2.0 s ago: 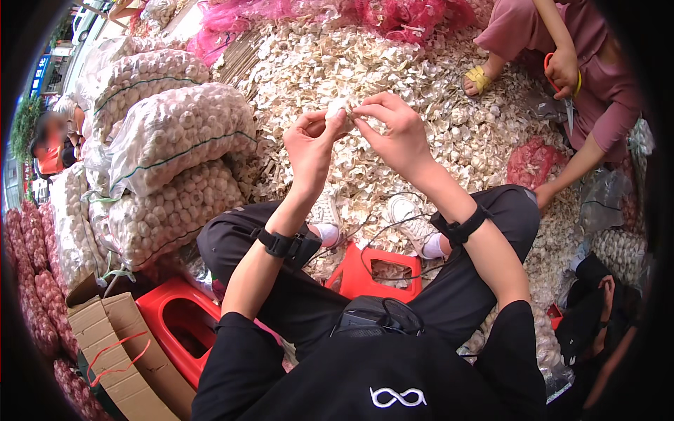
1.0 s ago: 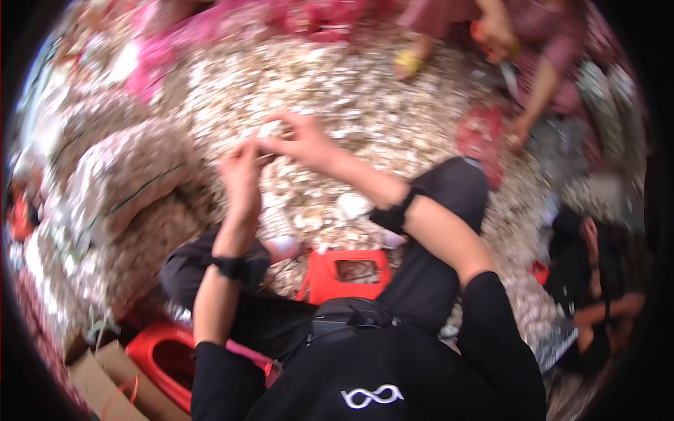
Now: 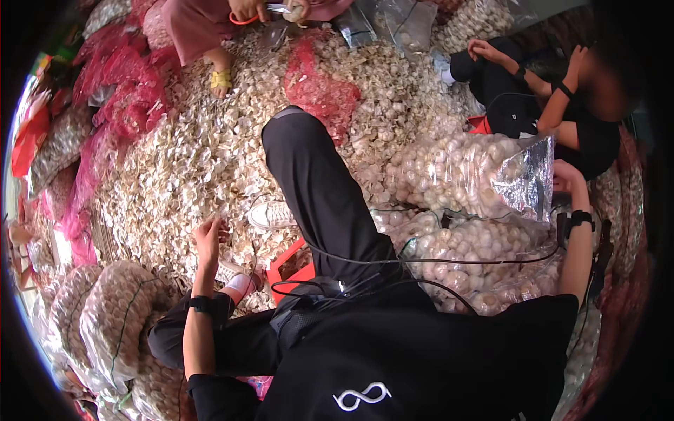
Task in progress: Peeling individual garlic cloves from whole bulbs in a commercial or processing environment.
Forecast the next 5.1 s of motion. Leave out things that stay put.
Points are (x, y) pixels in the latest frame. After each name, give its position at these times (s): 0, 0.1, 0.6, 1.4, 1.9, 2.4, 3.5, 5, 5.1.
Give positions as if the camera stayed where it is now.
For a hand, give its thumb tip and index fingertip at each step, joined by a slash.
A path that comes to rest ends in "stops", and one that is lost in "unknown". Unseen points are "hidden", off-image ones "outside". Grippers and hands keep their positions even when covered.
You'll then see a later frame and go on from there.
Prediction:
garlic bulb with loose papery skin: hidden hidden (402, 111) (403, 102) (213, 159) (167, 210) (183, 217) stops
left hand: (220, 215)/(228, 221) (222, 215)/(229, 222) (212, 244)/(217, 247) (210, 240)/(216, 241) (192, 204)/(177, 175) (151, 213)/(147, 202) (158, 212)/(174, 214) (167, 217)/(176, 204) (168, 215)/(175, 202)
right hand: (557, 155)/(560, 163) (566, 115)/(567, 116) (399, 105)/(400, 111) (412, 90)/(397, 94) (201, 128)/(211, 173) (158, 189)/(166, 211) (172, 215)/(176, 215) (175, 196)/(177, 194) (175, 187)/(177, 185)

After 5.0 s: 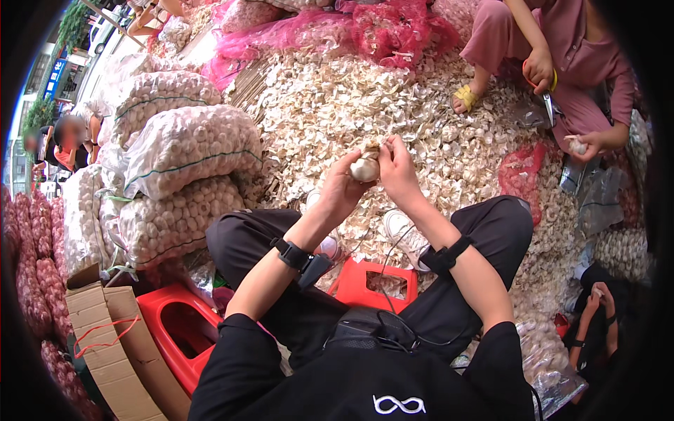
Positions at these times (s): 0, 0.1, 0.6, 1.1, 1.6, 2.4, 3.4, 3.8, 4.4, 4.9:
garlic bulb with loose papery skin: (365, 166) (371, 168) (364, 155) (364, 157) (365, 151) (365, 151) (368, 155) (373, 156) (376, 153) (388, 156)
left hand: (357, 153)/(371, 151) (362, 154)/(375, 150) (353, 146)/(358, 147) (345, 147)/(352, 148) (353, 150)/(355, 139) (363, 156)/(361, 139) (365, 160)/(360, 142) (380, 171)/(364, 138) (372, 161)/(365, 145) (372, 163)/(368, 148)
right hand: (380, 147)/(381, 146) (387, 140)/(387, 139) (358, 161)/(361, 149) (369, 153)/(360, 145) (362, 153)/(363, 138) (372, 144)/(365, 134) (385, 145)/(370, 139) (390, 141)/(370, 144) (391, 139)/(372, 154) (397, 152)/(385, 158)

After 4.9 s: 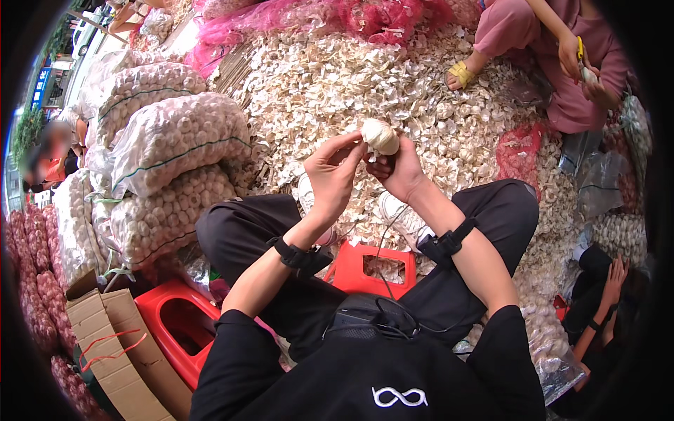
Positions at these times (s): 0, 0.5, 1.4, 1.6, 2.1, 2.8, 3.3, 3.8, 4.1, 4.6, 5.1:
garlic bulb with loose papery skin: (380, 137) (366, 136) (351, 136) (348, 148) (340, 175) (332, 205) (356, 203) (523, 156) (526, 199) (530, 192) (485, 161)
left hand: (364, 146)/(359, 130) (367, 155)/(365, 138) (349, 137)/(353, 128) (344, 137)/(350, 129) (336, 131)/(347, 129) (334, 184)/(335, 193) (359, 188)/(357, 190) (531, 156)/(523, 157) (532, 195)/(529, 186) (514, 148)/(506, 144) (446, 165)/(450, 138)
right hand: (390, 132)/(378, 139) (381, 117)/(363, 136) (350, 131)/(342, 127) (349, 127)/(345, 128) (365, 147)/(372, 140) (531, 199)/(531, 201) (527, 199)/(535, 201) (521, 217)/(516, 207) (525, 195)/(524, 185) (535, 184)/(532, 181) (495, 143)/(477, 177)

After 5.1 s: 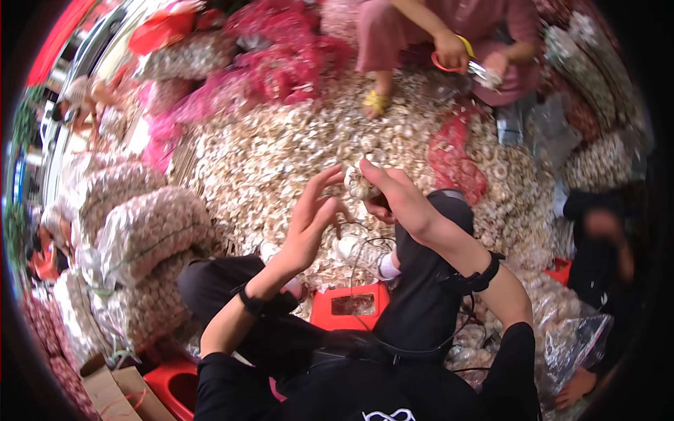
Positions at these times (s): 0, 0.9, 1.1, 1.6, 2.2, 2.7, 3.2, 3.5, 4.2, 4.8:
garlic bulb with loose papery skin: (361, 182) (264, 182) (268, 183) (258, 184) (261, 183) (279, 185) (272, 182) stops
left hand: (332, 199)/(336, 174) (254, 186)/(259, 172) (255, 185)/(260, 173) (262, 191)/(251, 172) (268, 190)/(257, 170) (285, 192)/(272, 172) (280, 192)/(268, 173) (277, 191)/(268, 171) (271, 185)/(267, 170) (279, 185)/(270, 170)
right hand: (362, 162)/(363, 199) (265, 190)/(258, 169) (269, 175)/(262, 167) (257, 174)/(259, 179) (278, 185)/(280, 187) (290, 185)/(290, 190) (286, 181)/(289, 180) (288, 181)/(292, 179) (284, 174)/(290, 174) (287, 177)/(287, 180)

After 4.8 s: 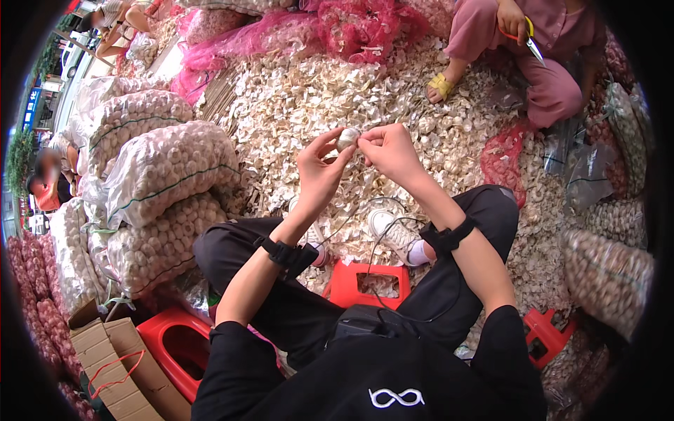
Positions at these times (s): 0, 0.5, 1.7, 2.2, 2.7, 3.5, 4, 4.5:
garlic bulb with loose papery skin: (349, 140) (346, 141) (350, 140) (339, 133) (348, 132) (342, 135) (334, 135) (332, 137)
left hand: (351, 148)/(344, 129) (334, 139)/(339, 129) (340, 134)/(344, 124) (336, 134)/(341, 125) (344, 141)/(342, 130) (329, 141)/(334, 139) (321, 139)/(331, 135) (322, 145)/(326, 137)
right hand: (361, 142)/(359, 144) (345, 139)/(340, 135) (362, 123)/(346, 129) (349, 124)/(340, 128) (351, 125)/(346, 136) (341, 132)/(335, 130) (352, 123)/(343, 125) (333, 136)/(329, 130)

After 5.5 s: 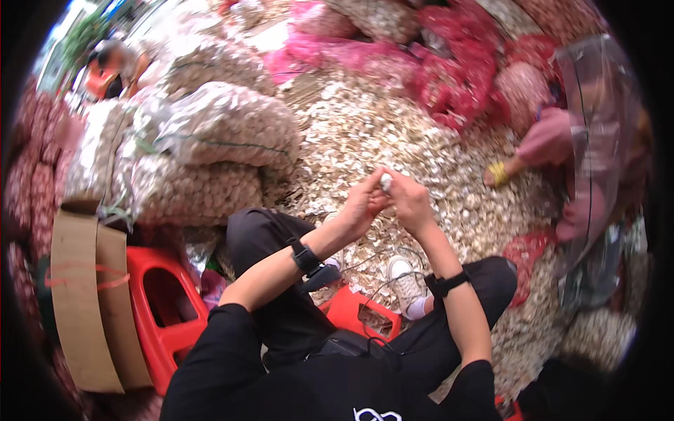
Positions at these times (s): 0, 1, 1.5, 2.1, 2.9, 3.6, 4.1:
garlic bulb with loose papery skin: (386, 183) (408, 193) (420, 195) (429, 206) (412, 209) (397, 211) (379, 195)
left hand: (382, 171)/(392, 181) outside (416, 188)/(421, 190) (425, 197)/(430, 203) (408, 198)/(407, 206) (405, 203)/(392, 212) (387, 188)/(385, 193)
right hand: (391, 187)/(391, 171) (411, 179)/(406, 194) (432, 184)/(418, 198) (434, 193)/(423, 199) (417, 197)/(414, 207) (401, 220)/(402, 221) (409, 213)/(410, 217)

